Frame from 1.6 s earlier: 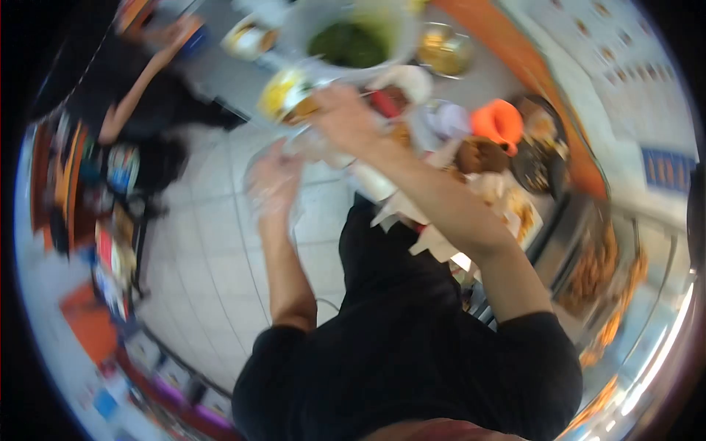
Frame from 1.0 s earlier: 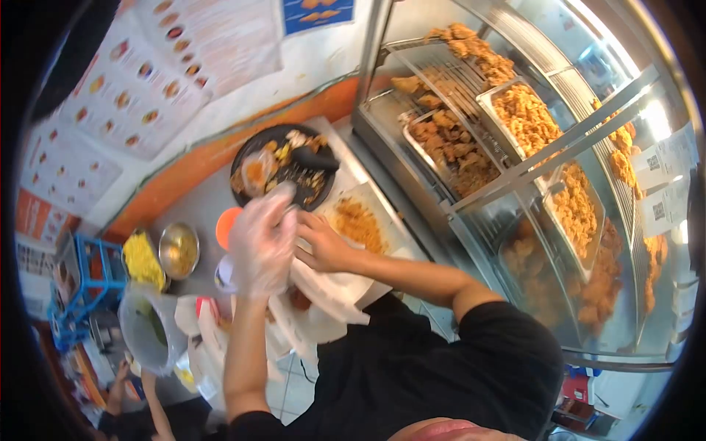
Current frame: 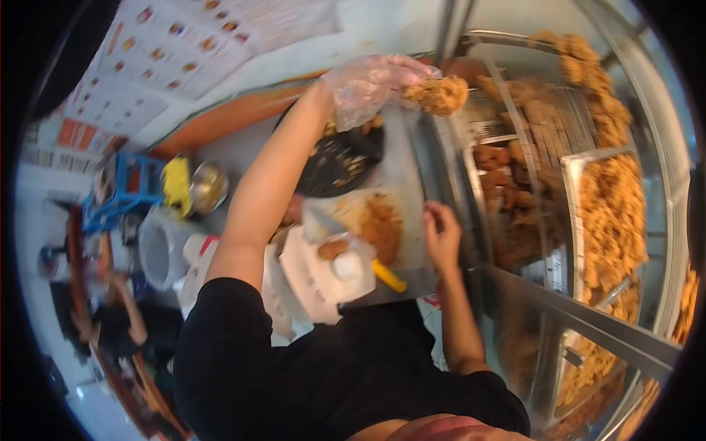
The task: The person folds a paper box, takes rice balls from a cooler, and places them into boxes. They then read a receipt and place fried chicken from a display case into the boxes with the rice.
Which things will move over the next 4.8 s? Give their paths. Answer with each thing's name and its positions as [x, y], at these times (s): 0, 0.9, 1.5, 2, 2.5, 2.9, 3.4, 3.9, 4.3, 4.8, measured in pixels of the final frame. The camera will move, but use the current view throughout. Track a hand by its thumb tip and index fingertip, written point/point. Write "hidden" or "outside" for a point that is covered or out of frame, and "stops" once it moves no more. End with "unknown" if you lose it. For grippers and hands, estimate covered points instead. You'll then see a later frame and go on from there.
golden fried chicken piece: [438, 95] [306, 175] [304, 169] [311, 168] [318, 167] [236, 209] [169, 311] [175, 313] [187, 315] [191, 292]
black stone pestle: hidden [300, 158] [300, 140] [355, 137] [359, 144] [355, 150] [357, 151] stops
left hand: [418, 78]/[430, 75] [299, 172]/[297, 170] [294, 179]/[294, 171] [334, 177]/[323, 141] [324, 155]/[325, 152] [224, 185]/[240, 173] [161, 300]/[168, 295] [171, 292]/[176, 287] [190, 296]/[195, 295] [195, 283]/[199, 281]
right hand: [425, 214]/[427, 206] [311, 165]/[318, 143] [305, 159]/[312, 138] [357, 154]/[360, 131] [362, 165]/[357, 142] [357, 172]/[353, 147] [261, 214]/[265, 196] [219, 238]/[222, 223] [188, 289]/[180, 281] [209, 298]/[206, 296]

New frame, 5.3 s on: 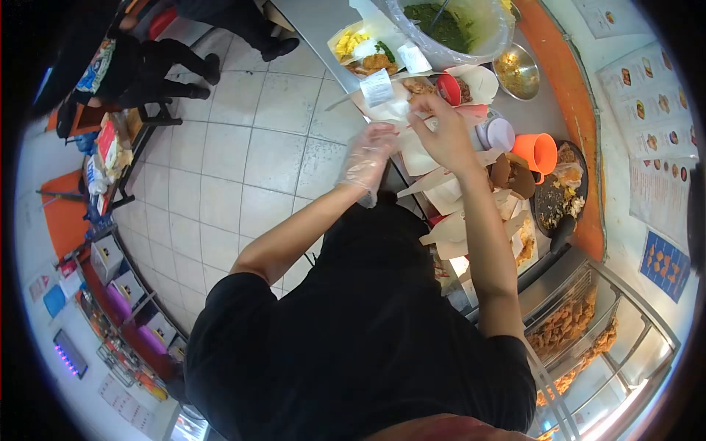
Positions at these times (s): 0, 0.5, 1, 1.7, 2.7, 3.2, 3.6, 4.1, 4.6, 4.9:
white paper receipt: [377, 88] [381, 111] outside outside outside outside [413, 14] [451, 54] [602, 224] [563, 213]
left hand: [393, 138]/[389, 124] [318, 86]/[370, 90] outside outside outside outside outside outside/[502, 15] [491, 15]/[496, 24] [482, 163]/[490, 141]
right hand: [414, 121]/[417, 107] [393, 103]/[395, 82] outside outside [366, 2]/outside [379, 3]/outside [411, 29]/outside [453, 76]/[488, 44] [606, 232]/[616, 239] [573, 224]/[582, 225]

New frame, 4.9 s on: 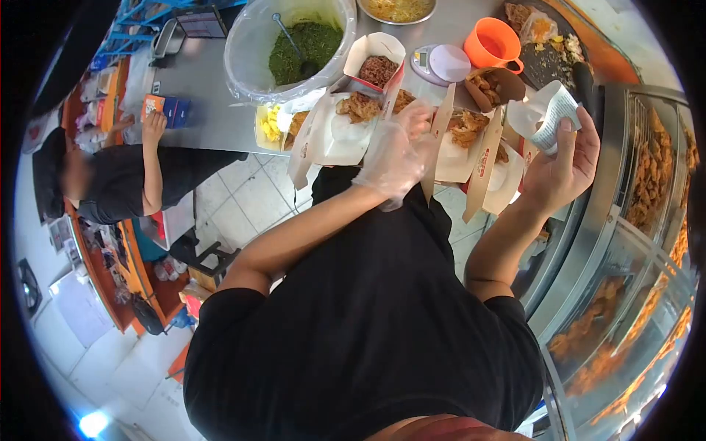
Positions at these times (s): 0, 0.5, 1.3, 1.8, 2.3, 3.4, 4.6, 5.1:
white paper receipt: [548, 117] [565, 173] [526, 236] [582, 235] [618, 225] [603, 359] [540, 359] [521, 367]
golden fried chicken piece: [404, 103] [410, 101] [410, 89] [409, 78] [492, 22] hidden hidden hidden
sliding glass door: [612, 320] [612, 320] [612, 320] [612, 320] [612, 320] [613, 340] [656, 211] [656, 211]
left hand: [432, 141]/[424, 110] [435, 113]/[390, 90] [417, 97]/[397, 83] [422, 86]/[400, 80] [520, 36]/[489, 9] [613, 252]/[616, 238] [605, 386]/[609, 384] [617, 380]/[616, 378]
right hand: [566, 122]/[579, 111] [578, 181]/[590, 172] [529, 241]/[545, 230] [586, 237]/[594, 227] [626, 233]/[631, 223] [583, 359]/[593, 364] [526, 361]/[538, 362] [512, 368]/[521, 368]

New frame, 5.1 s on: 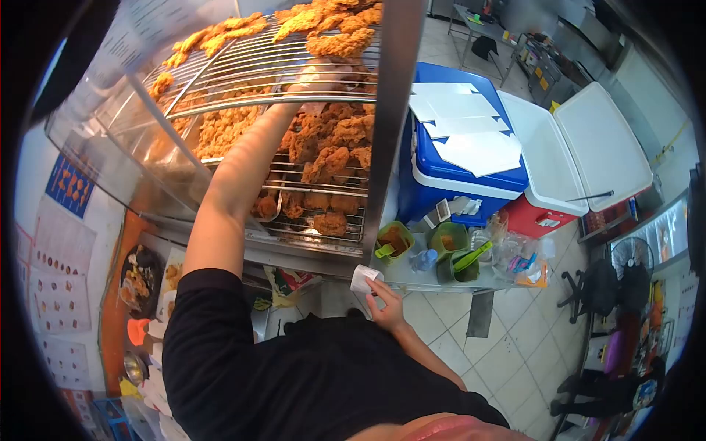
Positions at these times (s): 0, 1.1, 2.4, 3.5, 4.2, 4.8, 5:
white paper receipt: [366, 280] [293, 314] [128, 361] [140, 337] [142, 321] [142, 310] [144, 308]
golden fried chicken piece: [168, 365] [168, 365] [168, 365] [172, 353] [179, 353] [138, 337] [139, 326]
small fried chicken piece: hidden [200, 276] hidden [167, 383] stops
left hand: [311, 64]/[317, 67] [211, 296]/[210, 269] [135, 376]/[139, 377] [173, 358]/[175, 360] [174, 358]/[175, 360] [130, 347]/[134, 350] [123, 311]/[125, 314]
right hand: [368, 296]/[368, 280] [302, 315]/[291, 305] [132, 362]/[120, 352] [141, 335]/[132, 323] [142, 321]/[136, 308] [142, 309]/[137, 295] [144, 309]/[140, 294]

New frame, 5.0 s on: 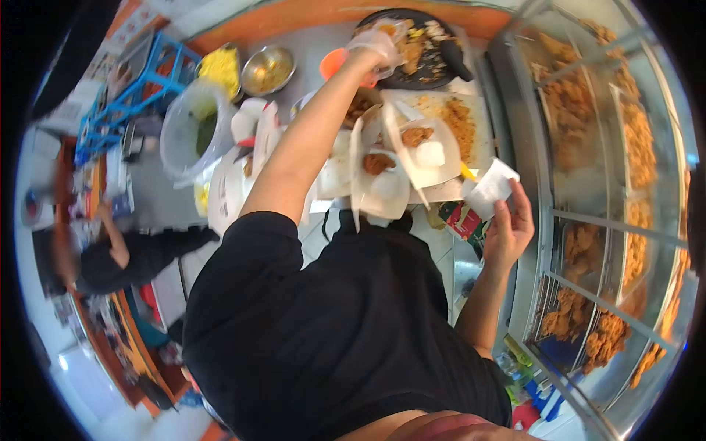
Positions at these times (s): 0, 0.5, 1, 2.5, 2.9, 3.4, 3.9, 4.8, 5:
white paper receipt: [492, 189] [507, 218] [461, 167] [512, 207] [432, 223] [329, 261] [197, 250] [154, 236] [152, 235]
golden fried chicken piece: [369, 80] [389, 61] [389, 61] [389, 61] [389, 61] [389, 61] hidden hidden hidden
left hand: [395, 59]/[383, 57] [399, 52]/[392, 48] [328, 144]/[327, 145] [367, 116]/[366, 114] [289, 197]/[288, 190] [235, 238]/[234, 234] [180, 227]/[183, 225] [182, 216]/[184, 212] [182, 215]/[185, 210]
right hand: [499, 202]/[513, 180] [509, 228]/[523, 213] [470, 180]/[479, 156] [518, 222]/[529, 189] [442, 230]/[441, 193] [345, 267]/[324, 232] [209, 257]/[189, 230] [164, 243]/[147, 220] [161, 242]/[145, 218]

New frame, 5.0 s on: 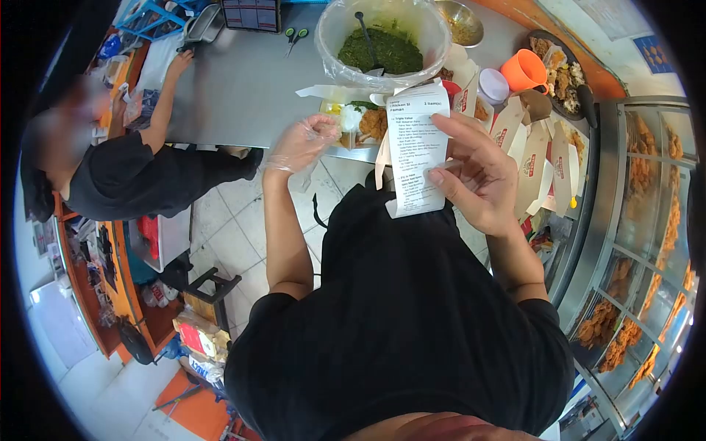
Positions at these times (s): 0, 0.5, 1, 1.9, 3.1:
white paper receipt: [418, 152] [421, 152] [434, 156] [438, 153] [436, 168]
left hand: [336, 133]/[331, 128] [337, 132]/[332, 126] [343, 136]/[336, 128] [346, 138]/[339, 130] [348, 144]/[340, 134]
right hand: [433, 173]/[433, 118] [437, 172]/[438, 115] [449, 175]/[450, 120] [453, 174]/[452, 118] [452, 186]/[452, 131]

